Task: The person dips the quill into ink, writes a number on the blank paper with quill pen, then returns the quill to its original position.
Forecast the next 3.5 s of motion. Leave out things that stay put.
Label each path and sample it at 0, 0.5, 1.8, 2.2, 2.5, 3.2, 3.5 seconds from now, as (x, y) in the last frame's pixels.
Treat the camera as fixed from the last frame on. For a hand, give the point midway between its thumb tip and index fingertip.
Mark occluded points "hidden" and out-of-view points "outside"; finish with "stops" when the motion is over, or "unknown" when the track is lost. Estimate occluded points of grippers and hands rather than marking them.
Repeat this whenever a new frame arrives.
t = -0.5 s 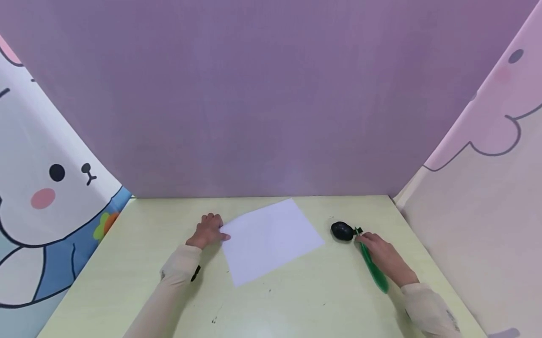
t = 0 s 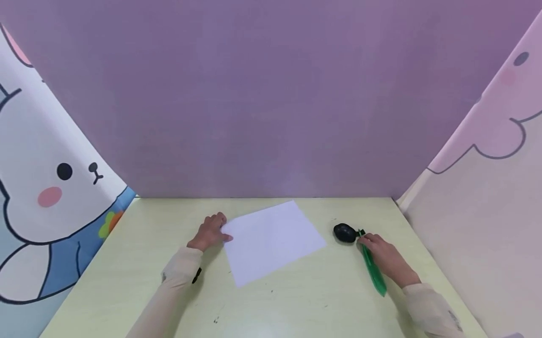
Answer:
green feather quill pen: (371, 265) (369, 265) (354, 243) (357, 233) (362, 229) (365, 223) (367, 219)
right hand: (363, 246) (364, 247) (362, 241) (364, 238) (363, 237) (360, 231) (358, 226)

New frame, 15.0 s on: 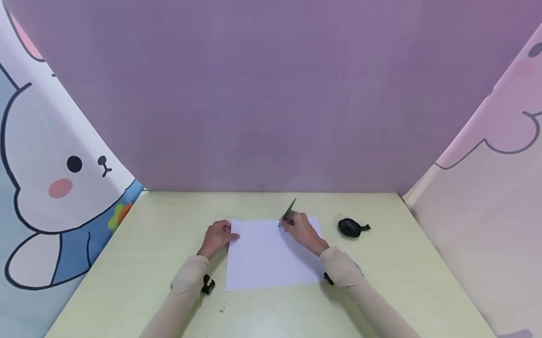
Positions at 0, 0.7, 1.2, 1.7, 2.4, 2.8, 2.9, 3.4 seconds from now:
right hand: (278, 223) (275, 225) (274, 228) (273, 230) (272, 232) (272, 234) stops

